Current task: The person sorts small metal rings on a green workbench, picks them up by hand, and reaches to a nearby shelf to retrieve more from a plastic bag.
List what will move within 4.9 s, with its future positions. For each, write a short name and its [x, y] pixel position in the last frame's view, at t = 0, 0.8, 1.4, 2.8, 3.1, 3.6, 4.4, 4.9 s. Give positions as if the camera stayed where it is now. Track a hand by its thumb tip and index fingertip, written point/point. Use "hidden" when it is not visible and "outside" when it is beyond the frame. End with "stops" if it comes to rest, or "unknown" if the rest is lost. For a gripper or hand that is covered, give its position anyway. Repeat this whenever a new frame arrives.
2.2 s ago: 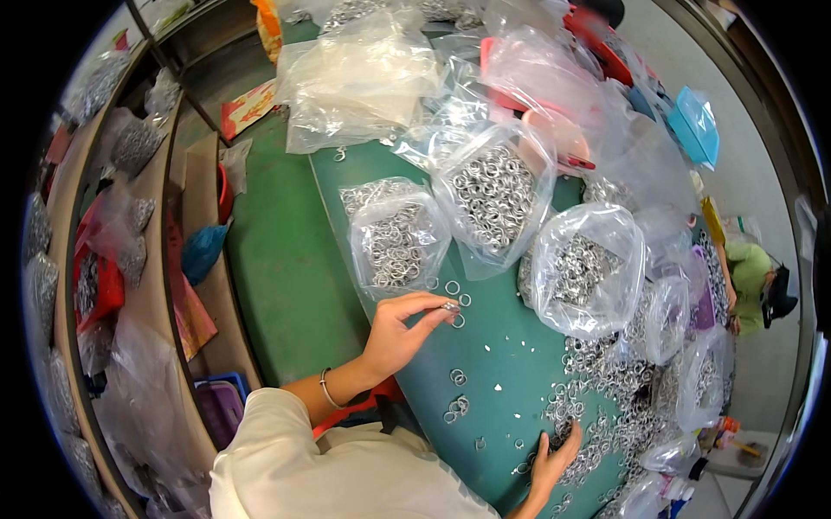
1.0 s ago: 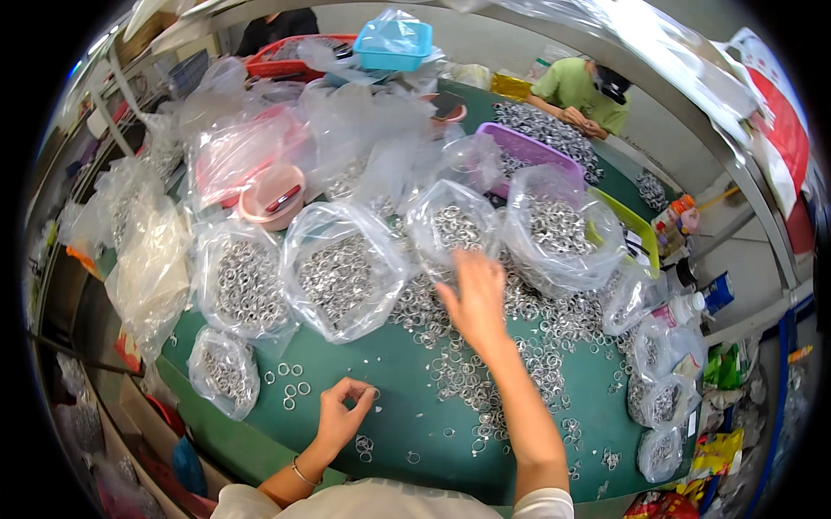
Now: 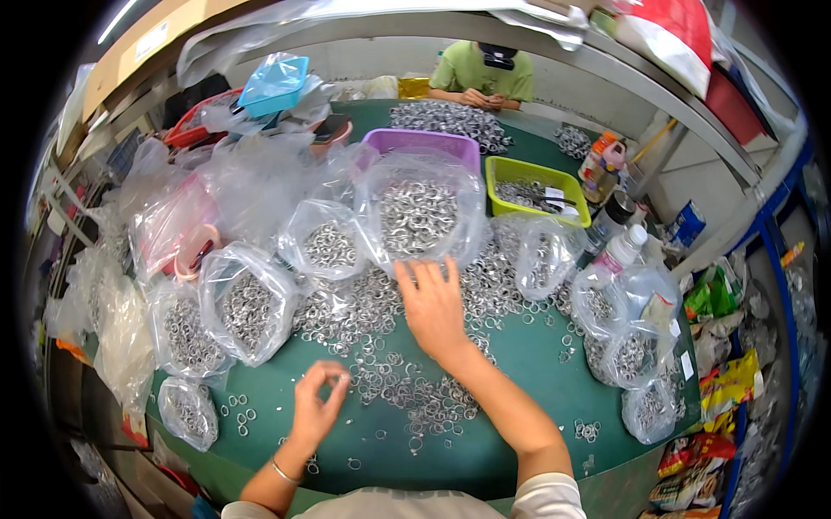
silver metal ring: [345, 378] hidden hidden [288, 417] [279, 421] [279, 426] [256, 371] [253, 377]
left hand: [346, 379]/[344, 376] [419, 223]/[420, 218] unknown
right hand: [408, 289]/[401, 263] [456, 289]/[477, 249] [532, 331]/[560, 307] [448, 410]/[440, 386] [478, 385]/[474, 367] [436, 397]/[432, 368] [430, 395]/[427, 383] [433, 406]/[430, 386]

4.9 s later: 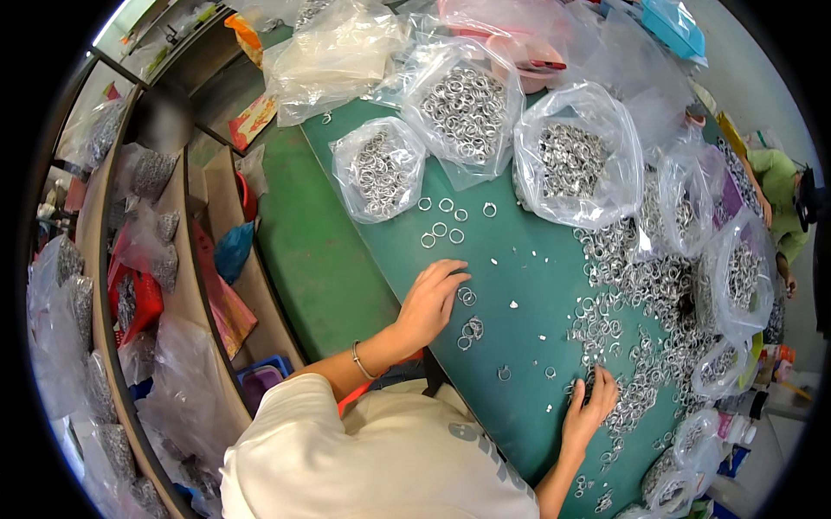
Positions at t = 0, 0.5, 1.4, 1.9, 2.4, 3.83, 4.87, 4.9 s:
silver metal ring: [549, 372] [549, 372] [549, 372] [549, 372] [549, 372] [548, 401] hidden hidden
small bunch of silver rings: hidden hidden [502, 370] [502, 370] hidden hidden [514, 409] [514, 408]
left hand: [455, 287]/[465, 276] [457, 309]/[471, 296] [470, 362]/[487, 349] [494, 416]/[519, 400] [518, 403]/[535, 401] [512, 418]/[528, 410] [506, 424]/[528, 415] [505, 425]/[528, 417]
right hand: [582, 382]/[598, 367] [528, 385]/[549, 358] [512, 386]/[527, 369] [529, 420]/[541, 409] [598, 425]/[606, 418] [543, 409]/[554, 403] [542, 421]/[557, 416] [542, 421]/[558, 417]

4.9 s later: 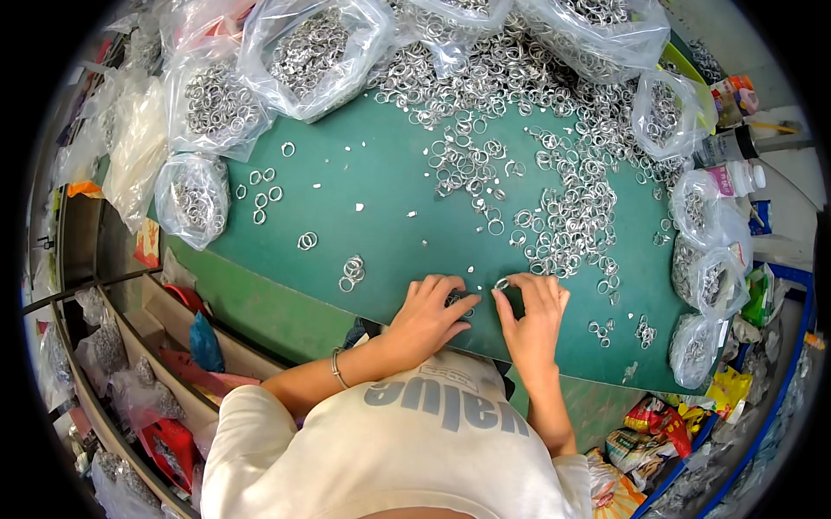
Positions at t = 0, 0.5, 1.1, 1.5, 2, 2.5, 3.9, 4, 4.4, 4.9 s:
silver metal ring: [501, 284] [649, 347] hidden hidden hidden hidden hidden hidden hidden hidden
small bunch of silver rings: [457, 301] [434, 297] [487, 304] [492, 304] [494, 306] [497, 309] [517, 304] [515, 306] [531, 293] [537, 300]
silver metal ring: hidden hidden hidden hidden hidden hidden hidden hidden [573, 285] [565, 302]
silver metal ring: hidden hidden hidden hidden hidden hidden hidden hidden [579, 289] [569, 307]
left hand: [462, 323]/[475, 301] [441, 314]/[463, 296] [484, 320]/[503, 314] [492, 322]/[508, 315] [486, 317]/[504, 308] [488, 320]/[512, 303] [532, 309]/[543, 309] [531, 312]/[542, 310] [552, 308]/[564, 288] [558, 315]/[563, 299]
right hand: [497, 296]/[510, 281] [642, 350]/[654, 348] [582, 340]/[618, 314] [579, 332]/[597, 319] [595, 290]/[603, 283] [593, 309]/[595, 308] [600, 274]/[611, 266] [598, 274]/[609, 265] [587, 292]/[572, 287] [575, 298]/[570, 305]

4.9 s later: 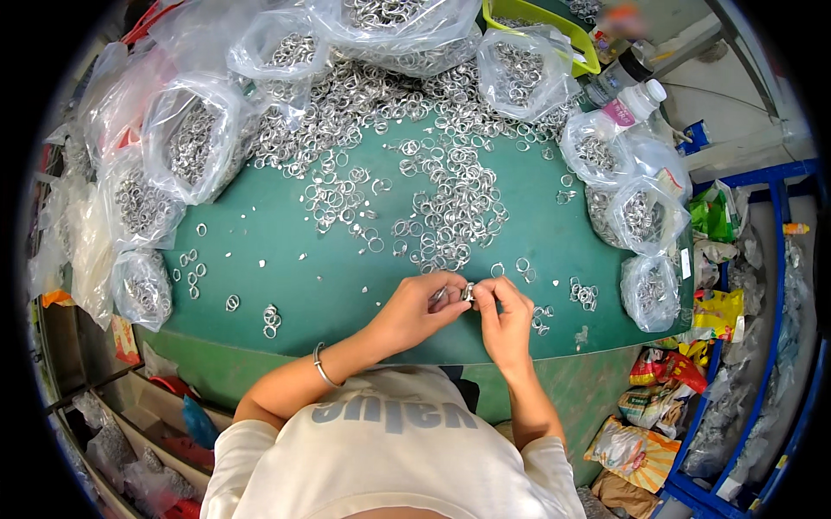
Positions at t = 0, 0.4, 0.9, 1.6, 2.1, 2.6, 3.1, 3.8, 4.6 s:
small bunch of silver rings: [439, 298] hidden hidden [423, 300] [416, 290] hidden hidden hidden hidden
silver metal ring: [467, 292] [472, 296] [469, 309] [459, 307] [450, 289] [419, 290] [343, 305] [247, 279] hidden
silver metal ring: [473, 296] [482, 294] [477, 313] [467, 322] hidden hidden hidden hidden hidden
left hand: [463, 306]/[465, 290] [455, 305]/[468, 292] [455, 309]/[464, 298] [454, 302]/[458, 306] [447, 291]/[445, 296] [405, 287]/[420, 292] [339, 311]/[343, 307] [248, 284]/[243, 280] [233, 314]/[244, 305]
right hand: [475, 286]/[474, 293] [481, 296]/[479, 300] [489, 314]/[483, 302] [483, 317]/[477, 310] [613, 173]/[619, 167] [442, 295]/[433, 271] [393, 309]/[385, 299] [389, 303]/[385, 292] [423, 241]/[435, 205]

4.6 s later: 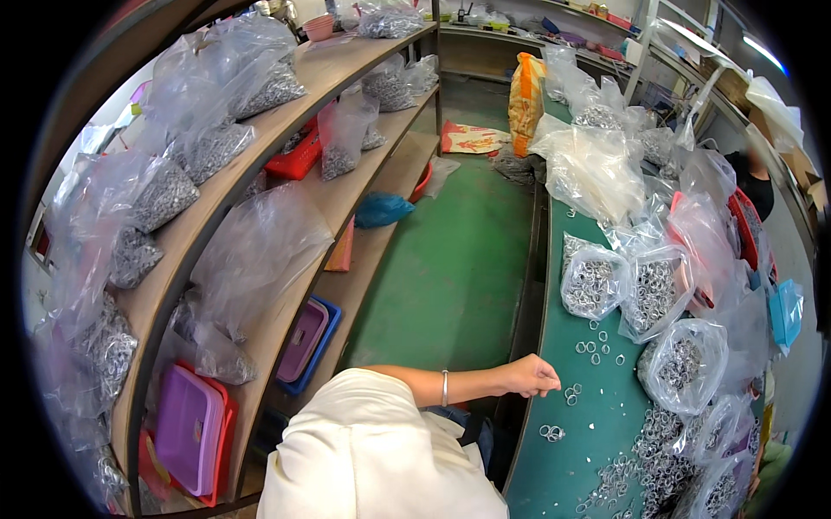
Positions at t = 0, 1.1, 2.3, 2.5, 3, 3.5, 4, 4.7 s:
clear plastic bag of rings: [341, 138] [341, 138] [341, 138] [337, 145] [339, 148] [338, 139] [339, 161] [341, 162]
left hand: [556, 383]/[556, 390] [488, 436]/[503, 440] [375, 173]/[346, 171] [366, 165]/[337, 157] [340, 169]/[344, 167] [331, 152]/[331, 142] [341, 169]/[343, 169] [343, 170]/[344, 169]
right hand: outside [481, 442]/[489, 429] [564, 393]/[562, 399] [569, 401]/[567, 403] [574, 405]/[570, 408] [570, 409]/[569, 409] [567, 407]/[567, 407] [585, 424]/[584, 423]

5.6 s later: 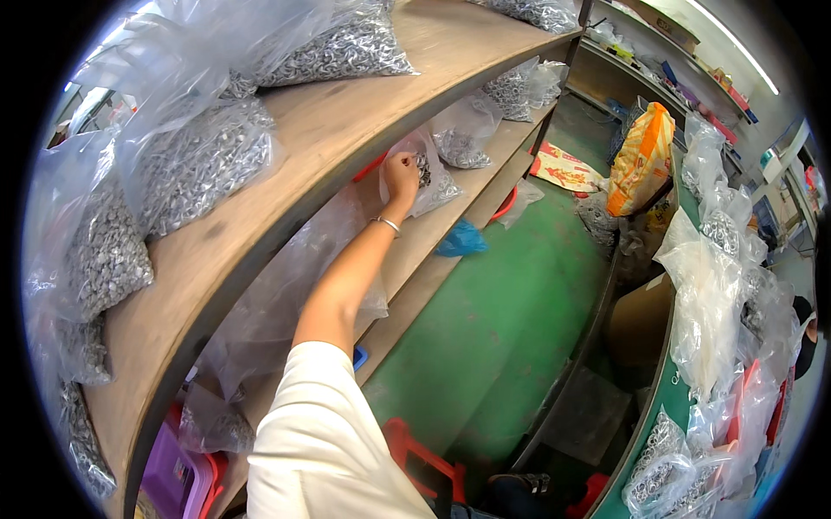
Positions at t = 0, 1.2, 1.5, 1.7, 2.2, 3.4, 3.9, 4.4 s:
silver ring with wide face: hidden [472, 231] [484, 247] [484, 237] hidden hidden hidden hidden
left hand: [408, 162]/[410, 157] [475, 228]/[482, 213] [485, 243]/[495, 242] [485, 233]/[490, 231] [441, 159]/[422, 144] [589, 450]/[607, 447] outside outside

